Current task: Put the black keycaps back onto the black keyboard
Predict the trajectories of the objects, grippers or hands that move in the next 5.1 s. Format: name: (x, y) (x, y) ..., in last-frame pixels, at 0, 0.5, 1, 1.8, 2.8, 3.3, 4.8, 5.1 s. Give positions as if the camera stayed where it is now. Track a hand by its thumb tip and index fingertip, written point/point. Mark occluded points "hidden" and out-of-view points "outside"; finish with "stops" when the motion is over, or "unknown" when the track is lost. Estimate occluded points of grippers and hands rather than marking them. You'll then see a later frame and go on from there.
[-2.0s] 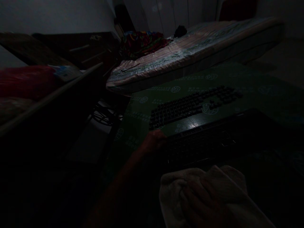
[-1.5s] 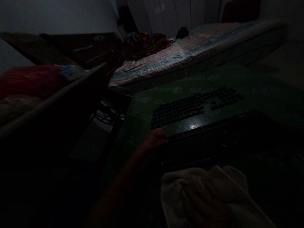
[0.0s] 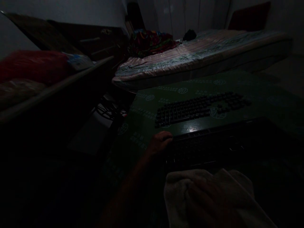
left hand: (172, 140)/(174, 139) (166, 139)/(167, 136) (169, 141)/(168, 140) (166, 136)/(168, 136) (172, 140)/(173, 141) stops
right hand: (195, 214)/(189, 202) (176, 138)/(170, 135) (171, 141)/(170, 143) (175, 138)/(174, 137) (178, 141)/(178, 144) (179, 140)/(180, 143) (176, 140)/(176, 143) (176, 140)/(174, 142)

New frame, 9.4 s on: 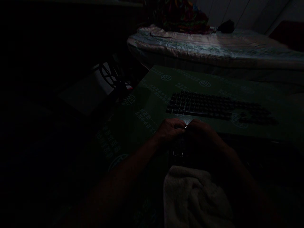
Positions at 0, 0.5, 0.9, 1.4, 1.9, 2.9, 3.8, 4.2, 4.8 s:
left hand: (184, 132)/(187, 131) (184, 132)/(187, 132) (184, 132)/(186, 131) (184, 132)/(186, 131) (184, 132)/(185, 130) (185, 132)/(186, 130) (184, 131)/(185, 129) (185, 131)/(185, 128) (184, 127)/(183, 123)
right hand: (188, 133)/(187, 135) (188, 133)/(187, 134) (188, 133)/(188, 135) (188, 133)/(188, 133) (188, 132)/(188, 133) (188, 131)/(188, 133) (196, 129)/(192, 128) (198, 130)/(194, 129) (194, 129)/(190, 127)

